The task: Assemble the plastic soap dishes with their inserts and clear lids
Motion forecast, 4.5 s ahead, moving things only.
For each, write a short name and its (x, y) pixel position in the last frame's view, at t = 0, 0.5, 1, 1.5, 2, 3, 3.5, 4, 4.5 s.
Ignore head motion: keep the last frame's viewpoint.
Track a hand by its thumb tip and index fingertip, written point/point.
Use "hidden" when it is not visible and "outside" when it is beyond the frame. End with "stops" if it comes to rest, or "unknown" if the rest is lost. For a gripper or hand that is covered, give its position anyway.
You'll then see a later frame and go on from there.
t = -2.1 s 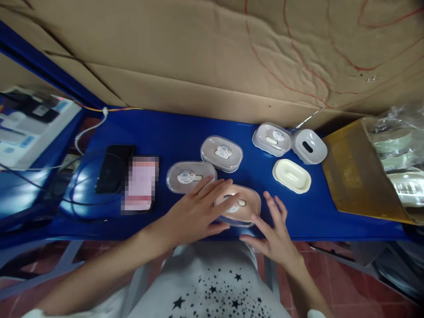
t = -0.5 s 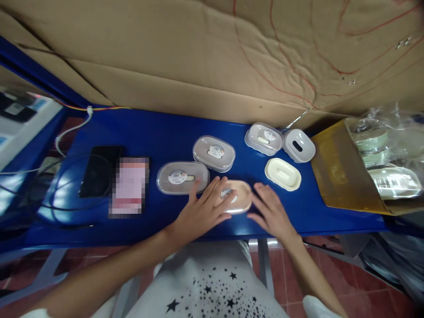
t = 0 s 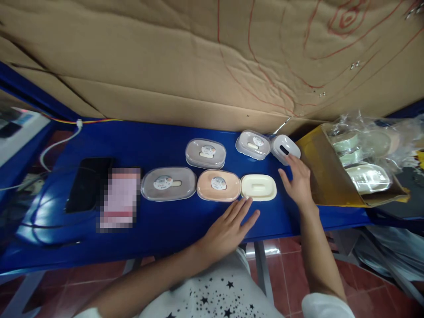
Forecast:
peach soap dish insert: (219, 185) (219, 185) (219, 185) (219, 185) (219, 185) (219, 185) (219, 185) (224, 178) (229, 181)
gray soap dish insert: (169, 184) (169, 184) (169, 184) (169, 184) (169, 184) (169, 184) (169, 184) (178, 191) (181, 206)
gray soap dish insert: (286, 149) (265, 185) (227, 210) (229, 207) (220, 211) (231, 214) (240, 212) (275, 179) (275, 179)
cream soap dish base: (258, 187) (241, 203) (233, 195) hidden hidden hidden hidden hidden hidden
clear lid with sticker: (168, 183) (168, 183) (168, 183) (168, 183) (168, 183) (168, 183) (168, 183) (177, 190) (186, 171)
clear lid with sticker: (219, 184) (219, 184) (219, 184) (219, 184) (219, 184) (219, 184) (219, 184) (223, 176) (238, 165)
clear lid with sticker: hidden (277, 144) (277, 144) (277, 144) (280, 154) (230, 212) (240, 210) (276, 178) (276, 178)
left hand: (245, 227)/(259, 213) (229, 221)/(238, 215) (217, 226)/(222, 210) (218, 223)/(221, 213) (209, 227)/(210, 215) (220, 228)/(225, 195) (207, 222)/(213, 198) (182, 199)/(181, 182) (195, 167)/(201, 152)
right hand: (279, 172)/(281, 159) (272, 204)/(268, 192) (243, 225)/(229, 217) (243, 223)/(230, 215) (272, 163)/(279, 151) (233, 230)/(227, 217) (240, 224)/(235, 211) (227, 192)/(220, 173) (248, 154)/(248, 140)

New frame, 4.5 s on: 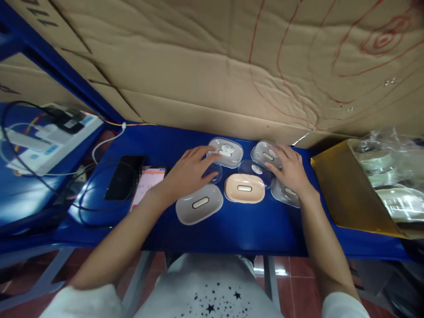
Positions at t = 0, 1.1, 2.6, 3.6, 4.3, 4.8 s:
peach soap dish insert: (244, 188) (244, 188) (253, 166) (260, 164) stops
gray soap dish insert: (199, 204) (199, 204) (197, 170) stops
gray soap dish insert: (267, 155) (268, 156) (272, 153) (272, 153) (272, 153) (277, 158)
gray soap dish insert: (288, 193) (288, 193) (288, 193) (296, 192) (307, 153) (304, 155)
cream soap dish base: hidden hidden (208, 215) (208, 203) (221, 203) (218, 204)
clear lid with sticker: (268, 154) (298, 157) (298, 157) (298, 157) hidden hidden
left hand: (214, 171)/(221, 157) (231, 158)/(233, 155) (207, 190)/(218, 180) (210, 213)/(217, 202) (224, 211)/(234, 203) (205, 200)/(213, 189)
right hand: (265, 163)/(266, 150) (268, 167)/(260, 157) (248, 180)/(243, 171) (289, 201)/(289, 189) (298, 168)/(293, 156) (281, 167)/(282, 160)

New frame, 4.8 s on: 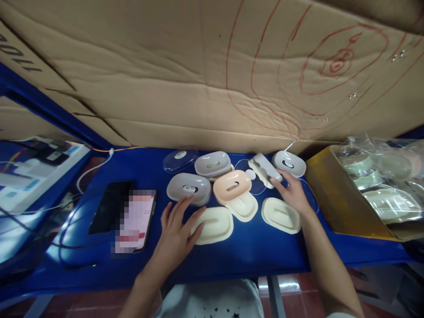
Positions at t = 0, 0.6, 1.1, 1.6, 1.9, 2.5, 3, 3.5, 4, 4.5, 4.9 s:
peach soap dish insert: (233, 185) (233, 185) (229, 202) (214, 231) (216, 231) (215, 233) (214, 234) (213, 235) (218, 235) (220, 237) (186, 228)
gray soap dish insert: (267, 169) (286, 162) (277, 165) stops
cream soap dish base: (211, 225) (209, 226) (211, 236) hidden hidden hidden hidden hidden hidden hidden hidden
cream soap dish base: (240, 204) (240, 204) (240, 204) (240, 204) (240, 204) (237, 199) (237, 202) (237, 202) (237, 202) (237, 202) (232, 214)
clear lid with sticker: (250, 176) (250, 176) (250, 176) (250, 176) (250, 176) (250, 176) (247, 190) (216, 229) (217, 233) (220, 235) (185, 227)
left hand: (198, 221)/(204, 209) (201, 232)/(205, 216) (206, 251)/(203, 224) (206, 250)/(206, 224) (205, 249)/(209, 226) (186, 198)/(191, 190) (197, 242)/(204, 223) (211, 253)/(204, 218) (210, 254)/(209, 227) (211, 256)/(211, 232) (180, 246)/(181, 223)
right hand: (271, 178)/(272, 170) (291, 179)/(282, 168) (241, 220)/(225, 215) (225, 250)/(212, 246) (228, 251)/(215, 244) (247, 228)/(234, 217) (261, 203)/(255, 203) (235, 233)/(231, 213) (230, 251)/(222, 226) (233, 252)/(224, 230) (244, 235)/(231, 224)

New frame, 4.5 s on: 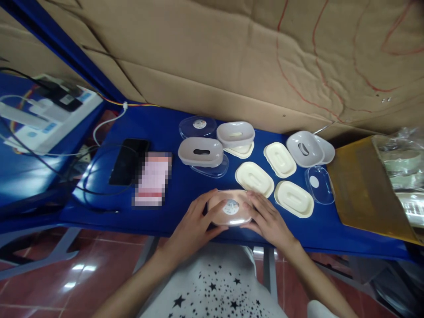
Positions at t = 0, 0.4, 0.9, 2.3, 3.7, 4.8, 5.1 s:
peach soap dish insert: (231, 208) (200, 195) stops
gray soap dish insert: (304, 149) (304, 149) (304, 149) (304, 149) (304, 149) (294, 223) (277, 219)
cream soap dish base: (254, 180) (248, 190) (249, 209) (246, 213) (251, 218) (251, 214) (252, 227)
cream soap dish base: (294, 199) (294, 199) (295, 202) (307, 201) stops
clear lid with sticker: (231, 207) (199, 193) stops
clear lid with sticker: (320, 185) (320, 185) (320, 185) (249, 212) (265, 177) stops
left hand: (222, 223)/(226, 202) (195, 209)/(198, 189) (245, 224)/(255, 218) (229, 229)/(236, 217) (237, 233)/(238, 232) (235, 229)/(237, 224) (233, 243)/(235, 238)
right hand: (241, 223)/(239, 203) (255, 210)/(245, 199) (304, 216)/(304, 202) (244, 232)/(245, 206) (275, 193)/(276, 173) (309, 226)/(308, 217) (289, 217)/(286, 206)

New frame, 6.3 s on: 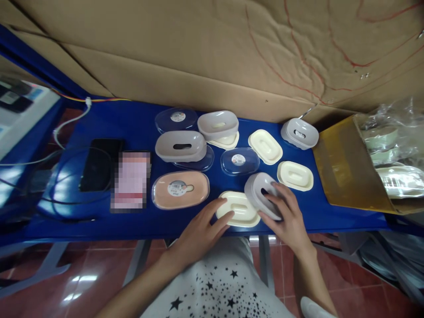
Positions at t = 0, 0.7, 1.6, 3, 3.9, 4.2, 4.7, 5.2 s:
gray soap dish insert: (181, 147) (181, 147) (181, 147) (181, 147) (181, 147) (181, 145) (185, 145) (256, 210)
gray soap dish insert: (265, 194) (240, 209) (242, 201) (247, 170) stops
cream soap dish base: (295, 176) (295, 176) (295, 176) (295, 176) (274, 207) (269, 210) (272, 209) hidden
cream soap dish base: (265, 147) (265, 147) (265, 147) (269, 149) (287, 167) stops
clear lid with sticker: (240, 162) (240, 162) (245, 190) (247, 168) stops
left hand: (224, 223)/(232, 214) (222, 223)/(232, 210) (231, 216)/(232, 200) (249, 224)/(262, 214) (251, 226)/(260, 219) (192, 174)/(200, 156) (197, 163)/(192, 132) (259, 228)/(258, 199)
right hand: (257, 213)/(260, 196) (241, 230)/(230, 217) (260, 206)/(253, 193) (274, 164)/(273, 156) (294, 185)/(291, 176) (257, 201)/(250, 188) (281, 215)/(279, 201) (270, 228)/(269, 207)

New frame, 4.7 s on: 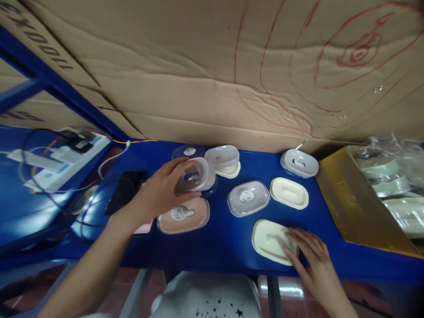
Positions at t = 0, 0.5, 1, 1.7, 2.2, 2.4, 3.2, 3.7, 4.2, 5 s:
gray soap dish insert: (192, 176) (257, 242) (260, 242) (245, 238) (228, 238) (227, 234) (224, 240) (235, 204) stops
cream soap dish base: (289, 193) (289, 193) (289, 193) (289, 193) (289, 193) (289, 193) (289, 193) (289, 193) (289, 209) (238, 240)
clear lid with sticker: (202, 186) (202, 186) (202, 186) (202, 186) (200, 180) (207, 182) (221, 238) (233, 203) (235, 199) (235, 199)
clear lid with sticker: (188, 154) (188, 154) (188, 154) (188, 154) (188, 154) (188, 154) (188, 154) (189, 155) (188, 165) (239, 238)
left hand: (201, 192)/(198, 165) (262, 266)/(259, 230) (247, 257)/(257, 237) (229, 253)/(238, 239) (217, 258)/(222, 240) (214, 254)/(214, 228) (211, 255)/(215, 221) (184, 170)/(183, 153) (191, 180)/(189, 156) (229, 259)/(236, 231)
right hand: (285, 250)/(282, 233) (273, 266)/(270, 239) (272, 263)/(270, 243) (271, 204)/(263, 189) (209, 192)/(203, 176) (219, 203)/(214, 184) (235, 257)/(221, 242) (243, 224)/(236, 205) (288, 225)/(284, 213) (265, 246)/(259, 223)

